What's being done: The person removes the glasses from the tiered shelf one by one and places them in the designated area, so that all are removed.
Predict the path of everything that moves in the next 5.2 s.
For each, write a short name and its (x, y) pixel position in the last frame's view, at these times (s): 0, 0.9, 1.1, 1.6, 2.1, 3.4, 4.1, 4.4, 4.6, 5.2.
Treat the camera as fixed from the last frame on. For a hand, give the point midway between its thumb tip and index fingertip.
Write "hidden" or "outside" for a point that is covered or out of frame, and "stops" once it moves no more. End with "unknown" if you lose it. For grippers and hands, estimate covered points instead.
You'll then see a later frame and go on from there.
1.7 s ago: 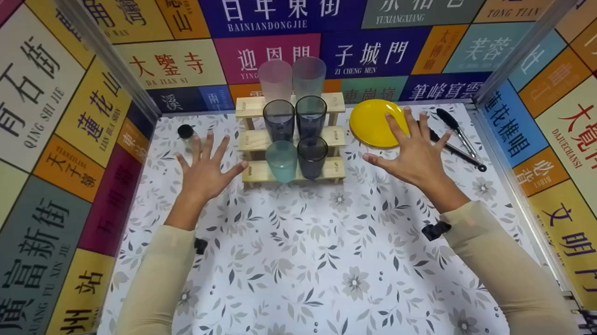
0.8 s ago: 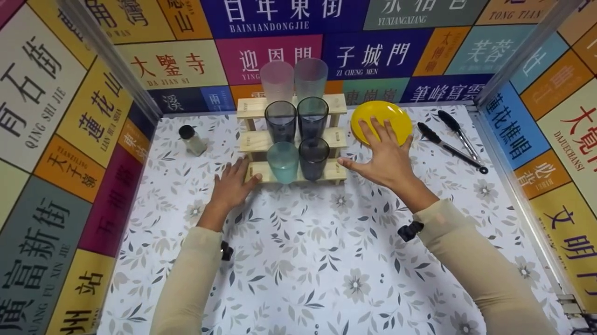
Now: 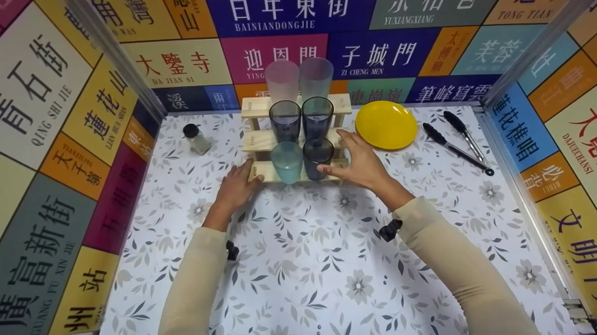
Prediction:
short dark gray glass: (317, 158) (317, 158) (318, 158) (323, 156) (347, 151) (377, 149) stops
right hand: (334, 145) (320, 150) (320, 150) (325, 150) (350, 144) (381, 139) (382, 139) (383, 136) (384, 132) (364, 133)

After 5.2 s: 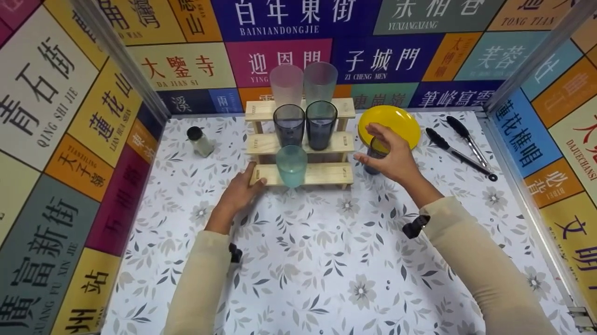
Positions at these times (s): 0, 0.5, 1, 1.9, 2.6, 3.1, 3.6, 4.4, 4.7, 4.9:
teal frosted glass: (292, 166) (292, 166) (292, 166) (292, 164) (296, 163) (305, 166) (322, 166) (353, 166) (365, 167) (373, 166)
right hand: (367, 137) (337, 153) (312, 160) (294, 156) (297, 157) (305, 158) (320, 158) (351, 159) (365, 158) (373, 158)

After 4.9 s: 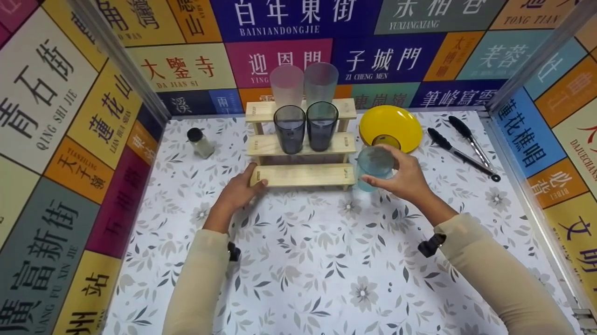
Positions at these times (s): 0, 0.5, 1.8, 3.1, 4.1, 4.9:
teal frosted glass: (374, 167) (390, 164) (416, 159) (409, 154) (404, 153) (404, 153)
right hand: (374, 159) (390, 157) (419, 148) (413, 144) (421, 127) (376, 114)

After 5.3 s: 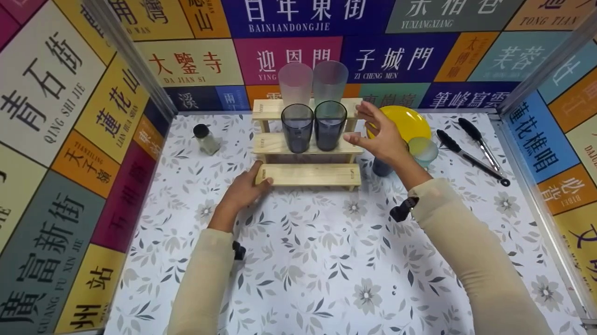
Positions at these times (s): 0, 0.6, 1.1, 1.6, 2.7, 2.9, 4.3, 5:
tall dark gray glass: (329, 125) (329, 125) (329, 124) (330, 124) (340, 123) (343, 123) (390, 124) (419, 125)
right hand: (359, 115) (337, 116) (331, 114) (330, 112) (339, 112) (342, 112) (391, 113) (421, 111)

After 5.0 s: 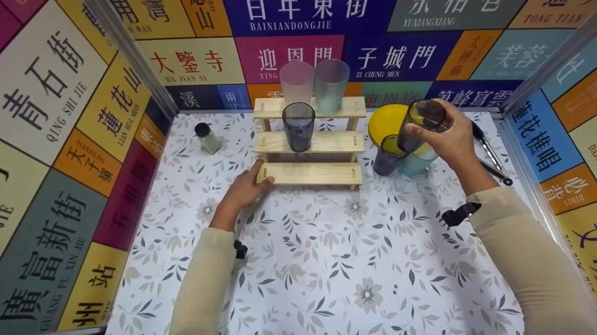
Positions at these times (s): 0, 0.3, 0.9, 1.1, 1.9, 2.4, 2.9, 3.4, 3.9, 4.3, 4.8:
tall dark gray glass: (421, 124) (431, 124) (459, 124) (467, 124) (464, 142) (456, 151) (453, 151) (451, 152) (451, 153) (448, 157) (448, 157)
right hand: (423, 110) (433, 110) (460, 110) (467, 110) (461, 130) (456, 137) (452, 140) (450, 142) (457, 137) (461, 124) (423, 113)

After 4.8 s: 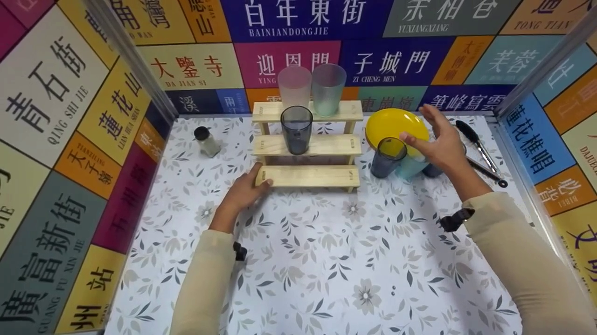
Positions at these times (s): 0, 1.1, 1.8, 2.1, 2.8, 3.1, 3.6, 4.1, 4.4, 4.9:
tall dark gray glass: (297, 129) (297, 129) (297, 129) (297, 129) (297, 129) (297, 130) (298, 129) (311, 125) (321, 128) (341, 131)
right hand: (418, 116) (331, 125) (302, 123) (300, 121) (298, 117) (297, 116) (298, 117) (310, 114) (319, 116) (340, 121)

